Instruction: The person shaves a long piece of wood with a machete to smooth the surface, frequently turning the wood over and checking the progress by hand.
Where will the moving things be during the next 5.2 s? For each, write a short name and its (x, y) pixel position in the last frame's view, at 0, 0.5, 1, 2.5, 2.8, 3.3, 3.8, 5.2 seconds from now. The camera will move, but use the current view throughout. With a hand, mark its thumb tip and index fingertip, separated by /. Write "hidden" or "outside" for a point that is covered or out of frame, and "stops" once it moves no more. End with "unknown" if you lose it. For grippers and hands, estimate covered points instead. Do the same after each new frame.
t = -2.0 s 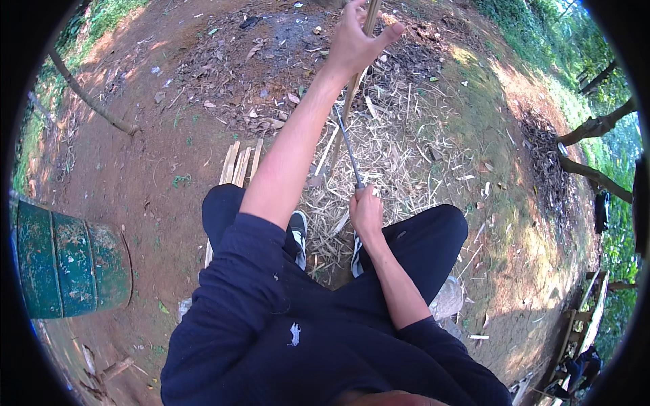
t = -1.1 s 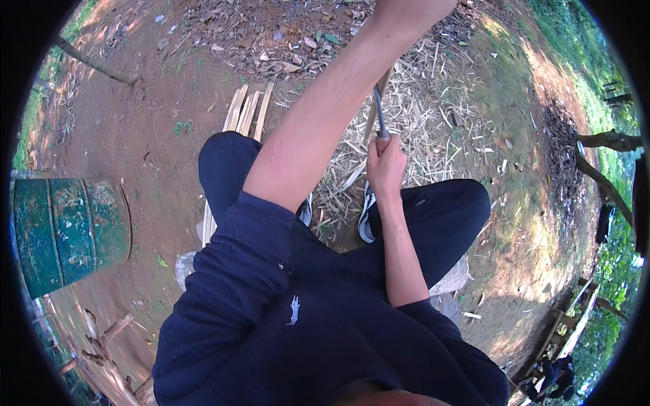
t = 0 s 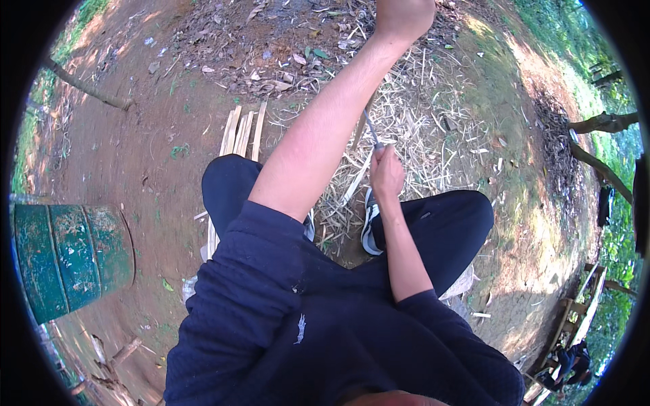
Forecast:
machete with reddish handle: (371, 127) (388, 108) (378, 156) (398, 101) (400, 99) (410, 85) (399, 99) (374, 128)
long pale wooden slat: (366, 112) (378, 109) (388, 117) hidden (388, 114) (387, 112) (394, 103) (377, 97)
right hand: (377, 155)/(384, 158) (393, 144)/(402, 147) (385, 171)/(387, 165) (410, 128)/(418, 134) (414, 125)/(420, 130) (421, 112)/(427, 115) (408, 127)/(413, 131) (385, 145)/(391, 148)

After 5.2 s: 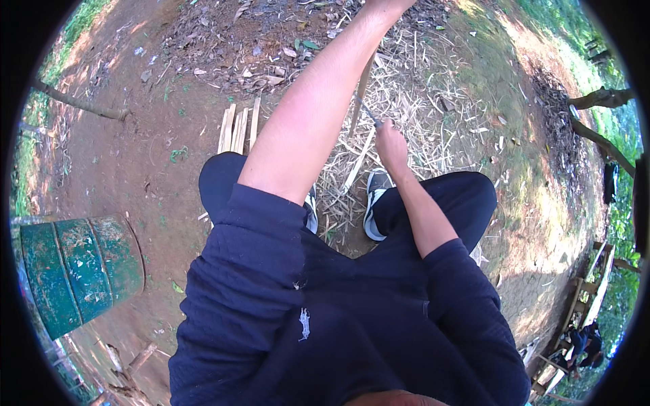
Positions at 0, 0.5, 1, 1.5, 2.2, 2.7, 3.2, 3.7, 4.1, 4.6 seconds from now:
machete with reddish handle: (369, 113) (365, 136) (363, 145) (364, 113) (457, 31) (308, 51) (377, 37) (358, 37) (292, 64) (440, 51)
long pale wooden slat: (365, 79) (364, 85) (352, 52) (285, 33) (250, 60) (271, 63) (243, 67) (243, 63) (302, 56) (253, 58)
left hand: outside outside outside outside (151, 116)/(174, 102) (162, 95)/(204, 100) (144, 99)/(200, 107) (138, 110)/(177, 114) (187, 95)/(213, 101) (149, 115)/(178, 116)
right hand: (381, 128)/(388, 132) (378, 148)/(383, 147) (384, 164)/(388, 162) (397, 120)/(396, 119) (453, 83)/(464, 92) (332, 102)/(346, 109) (369, 80)/(373, 80) (364, 83)/(369, 86) (341, 91)/(349, 84) (418, 74)/(414, 80)

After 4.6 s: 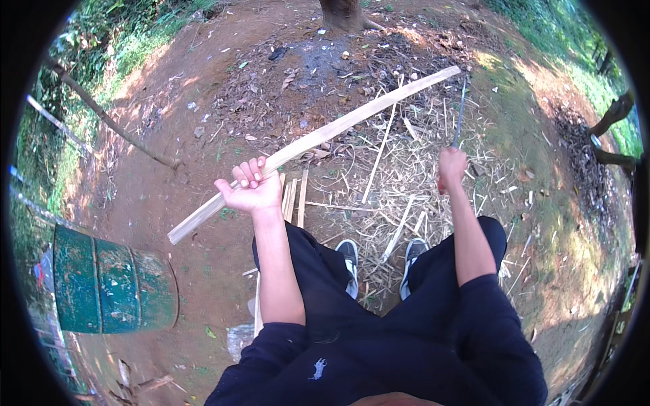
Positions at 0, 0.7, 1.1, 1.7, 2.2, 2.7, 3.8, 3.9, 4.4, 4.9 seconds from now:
machete with reddish handle: (460, 122) (408, 117) (463, 156) (447, 117) (507, 128) (447, 111) (366, 151) (358, 158) (376, 182) (471, 107)
long pale wooden slat: (305, 143) (319, 150) (284, 155) (310, 152) (365, 179) (369, 195) (373, 216) (367, 220) (372, 236) (369, 227)
left hand: (214, 180)/(241, 186) (202, 177)/(233, 191) (194, 187)/(223, 196) (178, 192)/(207, 206) (190, 230)/(203, 231) (256, 276)/(265, 295) (384, 179)/(397, 189) (376, 178)/(393, 188) (390, 194)/(386, 210) (383, 186)/(396, 203)
right hand: (444, 148)/(441, 153) (429, 157)/(433, 157) (447, 156)/(450, 159) (441, 143)/(445, 157) (470, 129)/(467, 143) (401, 145)/(404, 165) (413, 180)/(421, 176) (413, 175)/(423, 171) (427, 173)/(430, 171) (469, 148)/(475, 157)

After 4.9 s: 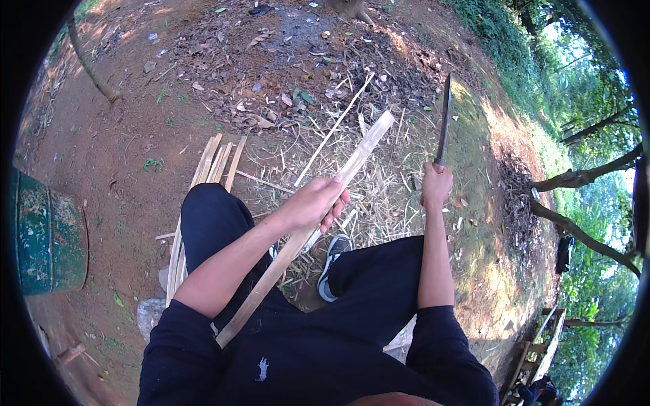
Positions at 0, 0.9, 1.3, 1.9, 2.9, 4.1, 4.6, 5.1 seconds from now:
machete with reddish handle: (445, 130) (384, 121) (447, 127) (332, 160) (407, 130) (382, 113) (415, 118) (308, 154)
long pale wooden slat: (313, 218) (306, 224) (311, 219) (313, 219) (295, 209) (301, 213) (330, 219) (319, 198)
left hand: (340, 179)/(348, 200) (343, 190)/(344, 204) (341, 177)/(350, 196) (333, 179)/(345, 202) (315, 173)/(323, 191) (325, 164)/(331, 167) (340, 215)/(338, 232) (341, 189)/(336, 201)
right hand: (429, 166)/(430, 175) (409, 159)/(415, 162) (433, 164)/(433, 173) (391, 168)/(395, 166) (397, 168)/(398, 175) (368, 157)/(365, 167) (384, 144)/(387, 167) (359, 186)/(368, 186)

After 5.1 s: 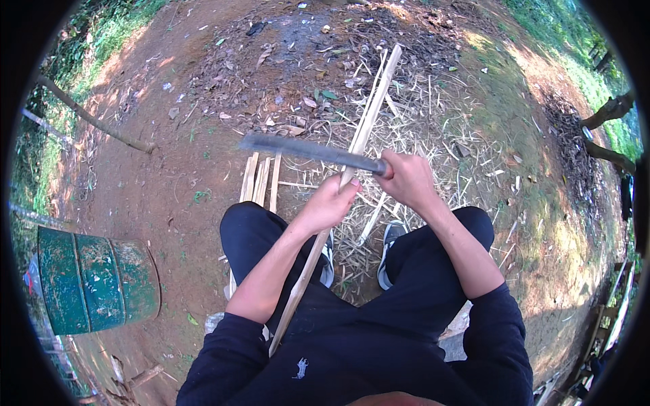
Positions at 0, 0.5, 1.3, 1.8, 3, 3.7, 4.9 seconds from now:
machete with reddish handle: (320, 153) (339, 150) (444, 104) (442, 83) (360, 95) (301, 198) (439, 93)
long pale wooden slat: (340, 193) (332, 195) (336, 206) (334, 190) (340, 190) (335, 186) (334, 191)
left hand: (359, 178)/(360, 191) (348, 179)/(343, 190) (354, 201)/(350, 209) (340, 168)/(349, 173) (336, 172)/(348, 182) (326, 163)/(334, 174) (332, 161)/(344, 164)
right hand: (381, 170)/(390, 168) (398, 140)/(405, 141) (452, 119)/(453, 124) (435, 127)/(439, 135) (406, 133)/(412, 134) (366, 179)/(372, 177) (422, 113)/(423, 124)

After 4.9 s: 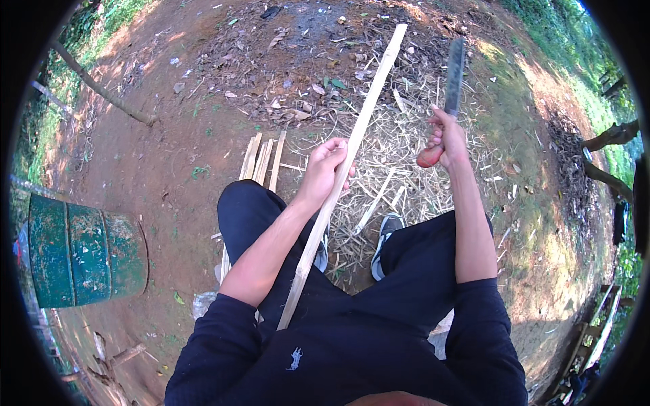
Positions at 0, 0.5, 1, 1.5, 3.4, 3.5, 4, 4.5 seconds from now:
machete with reddish handle: (452, 91) (393, 84) (468, 88) (361, 117) (360, 137) (387, 110) (449, 107) (472, 96)
long pale wooden slat: (342, 173) (354, 177) (375, 186) (347, 166) (347, 168) (353, 163) (354, 159) (357, 157)
left hand: (344, 142)/(355, 147) (364, 159)/(369, 157) (376, 193)/(377, 203) (341, 143)/(362, 161) (344, 155)/(356, 174) (346, 158)/(357, 176) (344, 150)/(357, 171) (342, 158)/(351, 180)
right hand: (433, 109)/(433, 119) (374, 128)/(384, 142) (442, 101)/(437, 112) (391, 149)/(400, 152) (417, 131)/(425, 137) (438, 120)/(444, 126) (440, 116)/(445, 124) (467, 119)/(465, 126)

